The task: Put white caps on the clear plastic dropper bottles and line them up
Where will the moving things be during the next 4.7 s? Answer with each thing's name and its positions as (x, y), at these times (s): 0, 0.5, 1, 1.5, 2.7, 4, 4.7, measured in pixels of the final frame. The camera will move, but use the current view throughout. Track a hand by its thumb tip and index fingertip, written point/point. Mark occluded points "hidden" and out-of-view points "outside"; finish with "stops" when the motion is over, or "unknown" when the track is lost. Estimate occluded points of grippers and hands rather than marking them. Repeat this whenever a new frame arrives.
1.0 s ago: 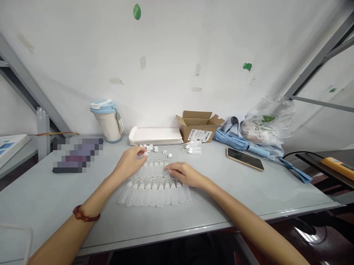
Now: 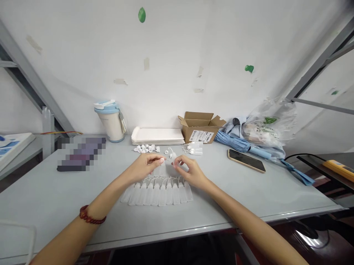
clear plastic dropper bottle: (174, 158) (170, 167) (173, 166) stops
small white bottle cap: (163, 160) (165, 162) (168, 164) stops
left hand: (165, 159)/(167, 161) (166, 162)/(167, 167) (169, 164)/(172, 168) (172, 164)/(166, 174) (172, 164)/(167, 176) (170, 158)/(167, 173) (173, 166)/(168, 175)

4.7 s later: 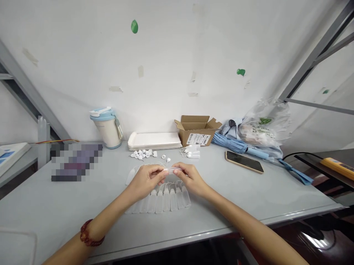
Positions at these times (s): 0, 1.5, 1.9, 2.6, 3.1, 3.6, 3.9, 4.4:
clear plastic dropper bottle: (172, 171) (191, 148) (191, 147) (194, 150) stops
clear plastic dropper bottle: (186, 198) (186, 198) (186, 198) (188, 199) (187, 165) (173, 167) stops
small white bottle cap: (166, 170) (186, 148) (186, 147) hidden hidden hidden hidden hidden
small white bottle cap: (168, 160) (169, 159) (171, 158) (155, 158) (159, 161) (167, 164) (168, 166) (169, 166)
left hand: (169, 171)/(165, 181) (167, 161)/(171, 160) (168, 160)/(171, 164) (158, 158)/(156, 156) (162, 162)/(159, 160) (168, 163)/(168, 163) (169, 164)/(168, 166) (169, 165)/(170, 164)
right hand: (173, 169)/(169, 172) (195, 147)/(189, 142) (195, 148)/(189, 143) (189, 193)/(186, 199) (185, 169)/(187, 169) (174, 171)/(179, 171) (174, 173)/(179, 172) (177, 169)/(181, 167)

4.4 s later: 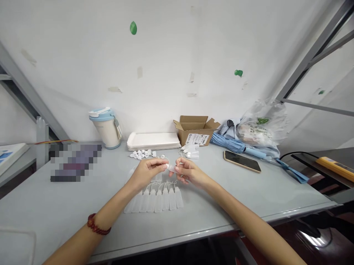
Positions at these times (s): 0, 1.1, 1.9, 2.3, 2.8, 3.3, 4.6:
left hand: (167, 165)/(169, 164) (170, 169)/(169, 175) (170, 168)/(168, 179) (170, 168)/(171, 173) (169, 166)/(164, 179) (171, 169)/(172, 173) (168, 164)/(164, 178)
right hand: (175, 169)/(179, 167) (174, 169)/(179, 168) (173, 171)/(178, 169) (173, 171)/(176, 166) (173, 172)/(172, 168) stops

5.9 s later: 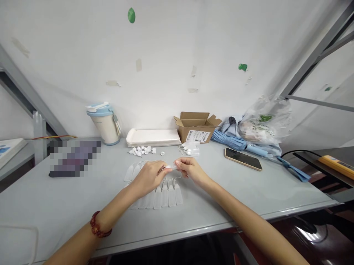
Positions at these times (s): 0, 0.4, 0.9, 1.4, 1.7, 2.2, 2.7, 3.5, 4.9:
clear plastic dropper bottle: (173, 167) (190, 147) stops
clear plastic dropper bottle: (179, 195) (179, 195) (179, 195) (179, 195) (179, 195) (181, 195) (180, 162) (171, 165) (174, 165)
small white bottle cap: (168, 167) (185, 147) hidden hidden hidden hidden hidden hidden hidden
small white bottle cap: (163, 153) (163, 153) (167, 151) (162, 156) (157, 157) (156, 154) (160, 158) (166, 159) (168, 164)
left hand: (170, 167)/(163, 177) (165, 155)/(166, 153) (161, 155)/(166, 157) (161, 157)/(162, 157) (160, 157)/(159, 157) (160, 156)/(159, 158) (165, 158)/(163, 155) (169, 159)/(168, 156) (172, 168)/(172, 168)
right hand: (175, 161)/(178, 169) (192, 148)/(190, 147) (194, 151)/(192, 148) (190, 153)/(189, 152) (179, 186)/(178, 190) (180, 194)/(178, 198) (179, 168)/(178, 169) (177, 171)/(173, 177) (176, 166)/(178, 163)

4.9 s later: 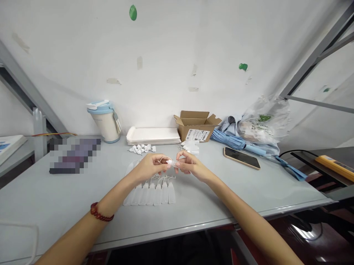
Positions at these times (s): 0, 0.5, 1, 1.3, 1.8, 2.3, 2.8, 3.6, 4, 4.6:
left hand: (172, 165)/(172, 166) (172, 160)/(168, 169) (172, 160)/(172, 166) (173, 161)/(169, 169) (173, 161)/(170, 169) (170, 154)/(166, 164) (171, 155)/(170, 160) stops
right hand: (176, 164)/(178, 161) (176, 164)/(179, 161) (176, 164)/(179, 161) (176, 163)/(179, 161) (175, 164)/(178, 162) (176, 160)/(174, 155) (179, 157)/(175, 156) (181, 156)/(177, 157) (181, 154)/(177, 155) (180, 156)/(178, 161)

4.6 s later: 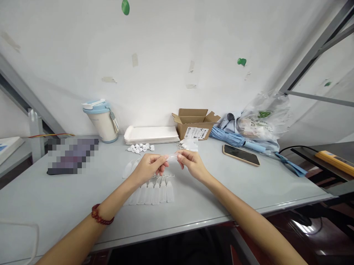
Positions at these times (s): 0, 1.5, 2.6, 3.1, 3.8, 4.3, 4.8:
clear plastic dropper bottle: (173, 158) (190, 149) stops
clear plastic dropper bottle: (170, 192) (170, 192) (170, 192) (179, 183) (170, 161) stops
small white bottle cap: (167, 158) (185, 149) hidden hidden hidden hidden hidden
small white bottle cap: hidden (137, 152) (148, 150) (155, 154) (164, 154) stops
left hand: (170, 156)/(168, 168) (137, 152)/(140, 151) (151, 152)/(148, 149) (158, 157)/(160, 152) (165, 154)/(166, 151) (167, 156)/(168, 154) (165, 155)/(165, 152)
right hand: (178, 154)/(176, 160) (193, 151)/(193, 150) (174, 182)/(184, 188) (177, 185)/(187, 190) (170, 163)/(170, 168) (169, 164)/(166, 166) (172, 162)/(176, 160)

